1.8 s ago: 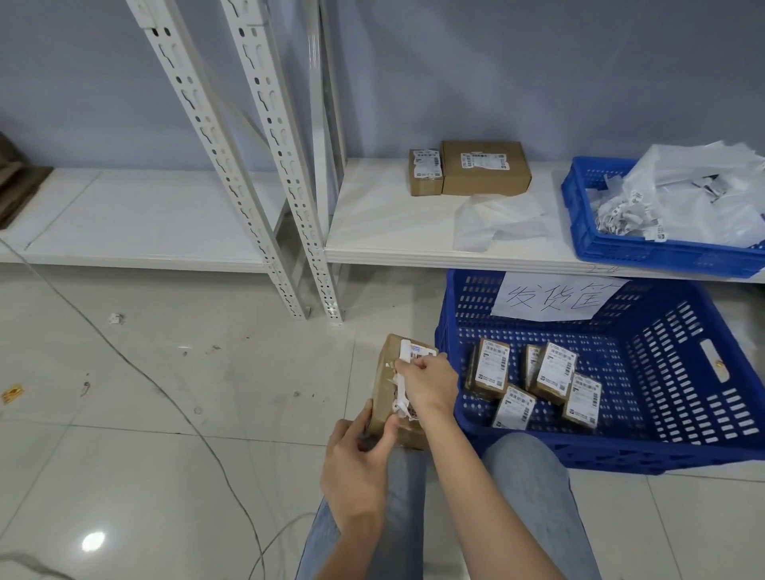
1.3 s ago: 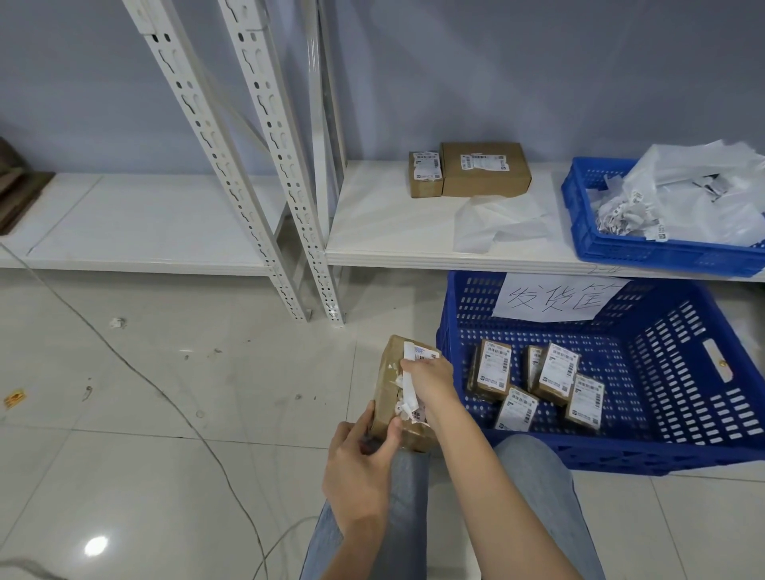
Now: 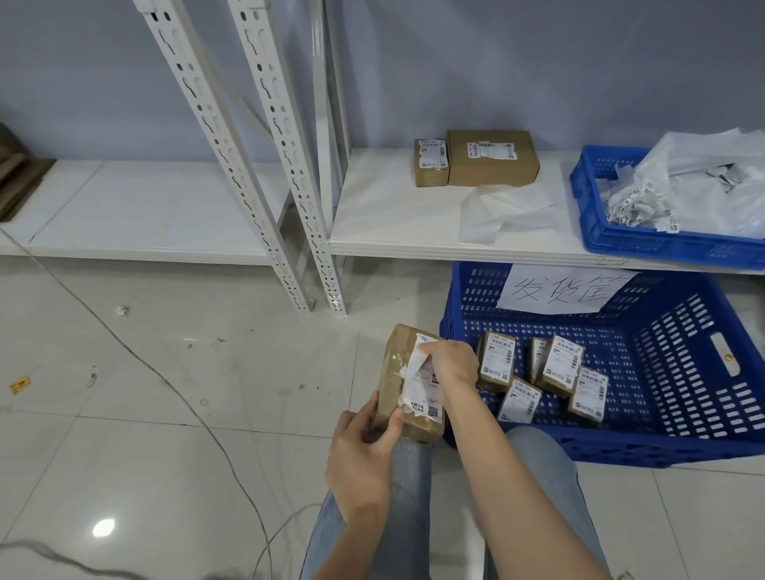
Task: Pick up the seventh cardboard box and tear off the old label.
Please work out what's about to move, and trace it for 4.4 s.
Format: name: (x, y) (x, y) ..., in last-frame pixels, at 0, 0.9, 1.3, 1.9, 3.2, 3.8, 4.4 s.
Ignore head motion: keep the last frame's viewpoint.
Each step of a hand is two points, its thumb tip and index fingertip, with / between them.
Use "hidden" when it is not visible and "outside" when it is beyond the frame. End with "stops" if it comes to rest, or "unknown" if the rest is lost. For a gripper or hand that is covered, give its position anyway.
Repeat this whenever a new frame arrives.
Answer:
right hand: (420, 345)/(425, 353) (429, 328)/(417, 328) (426, 341)/(418, 335) (432, 348)/(423, 338) (414, 373)/(415, 369) (426, 357)/(421, 367) (414, 379)/(423, 390)

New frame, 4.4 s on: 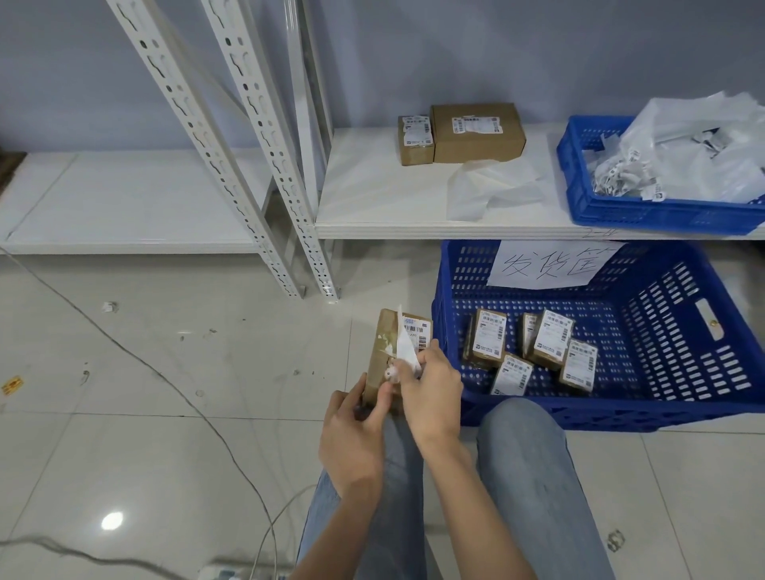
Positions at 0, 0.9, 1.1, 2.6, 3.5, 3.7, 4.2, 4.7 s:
right hand: (404, 357)/(413, 367) (415, 351)/(410, 356) (400, 360)/(413, 373) (410, 362)/(418, 374) (427, 356)/(425, 357) (403, 354)/(413, 359) (383, 357)/(401, 342) (405, 361)/(411, 359)

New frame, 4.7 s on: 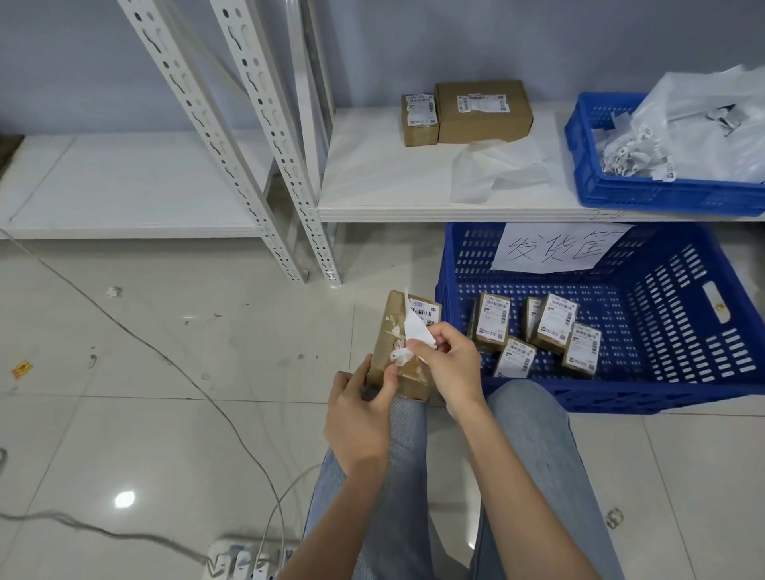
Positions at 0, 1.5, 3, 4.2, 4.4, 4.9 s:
left hand: (387, 363)/(374, 362) (404, 366)/(369, 359) stops
right hand: (409, 342)/(415, 340) (410, 339)/(418, 341) (417, 346)/(416, 344) (426, 337)/(423, 335) (428, 329)/(427, 327) (425, 327)/(417, 327)

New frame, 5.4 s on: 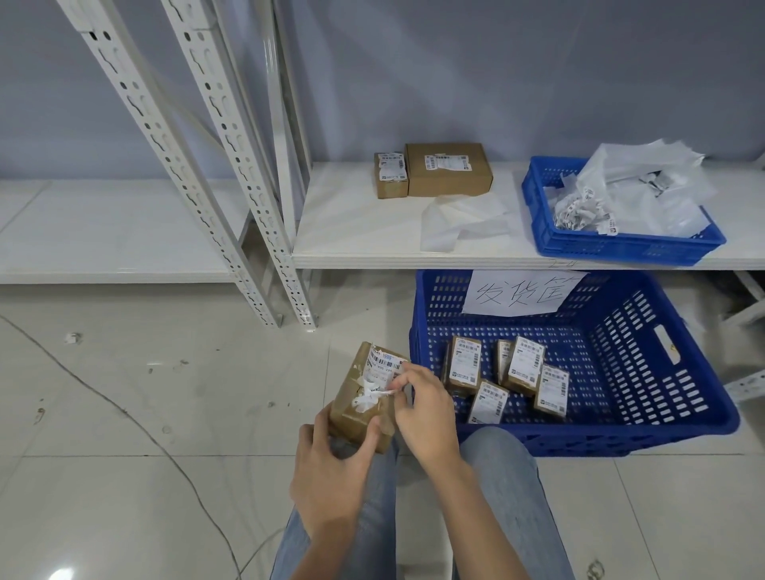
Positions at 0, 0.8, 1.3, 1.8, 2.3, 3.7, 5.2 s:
right hand: (399, 390)/(389, 392) (400, 369)/(396, 372) (398, 375)/(391, 366) (404, 392)/(393, 380) (405, 371)/(404, 367) (406, 369)/(403, 371) (413, 362)/(411, 361)

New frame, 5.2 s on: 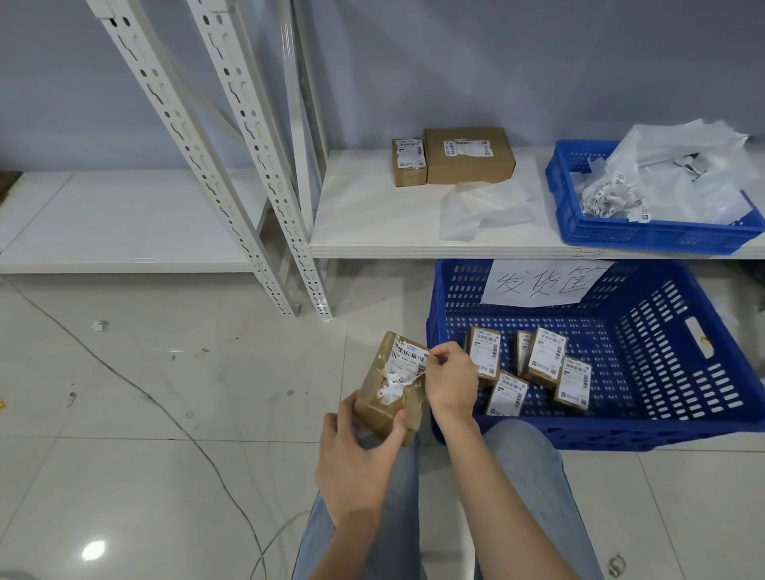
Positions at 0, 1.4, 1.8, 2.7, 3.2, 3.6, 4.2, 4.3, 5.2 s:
left hand: (403, 409)/(360, 390) (414, 418)/(369, 404) (412, 417)/(368, 405) (414, 418)/(370, 404) stops

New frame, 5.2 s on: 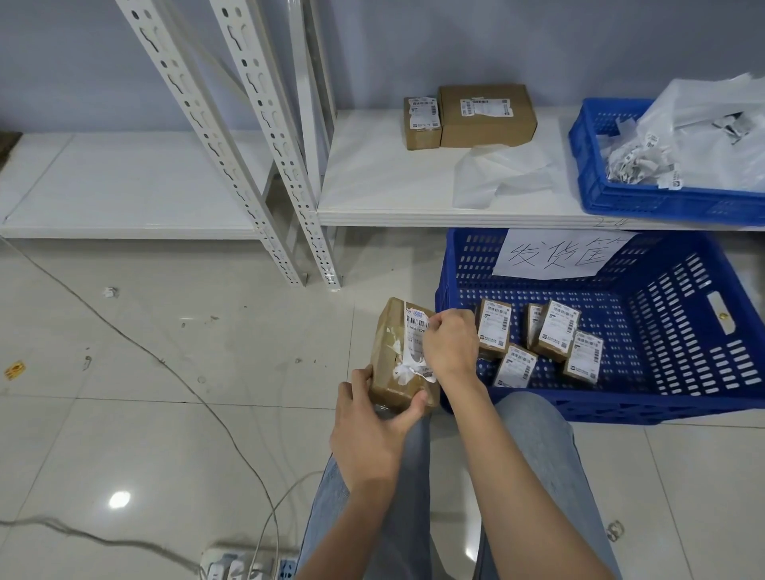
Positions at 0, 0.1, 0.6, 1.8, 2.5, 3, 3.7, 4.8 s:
right hand: (435, 322)/(437, 318) (436, 324)/(436, 319) (426, 328)/(427, 321) (425, 320)/(425, 327) (424, 324)/(428, 315) (425, 325)/(428, 322) (421, 322)/(424, 336) (418, 327)/(413, 328)

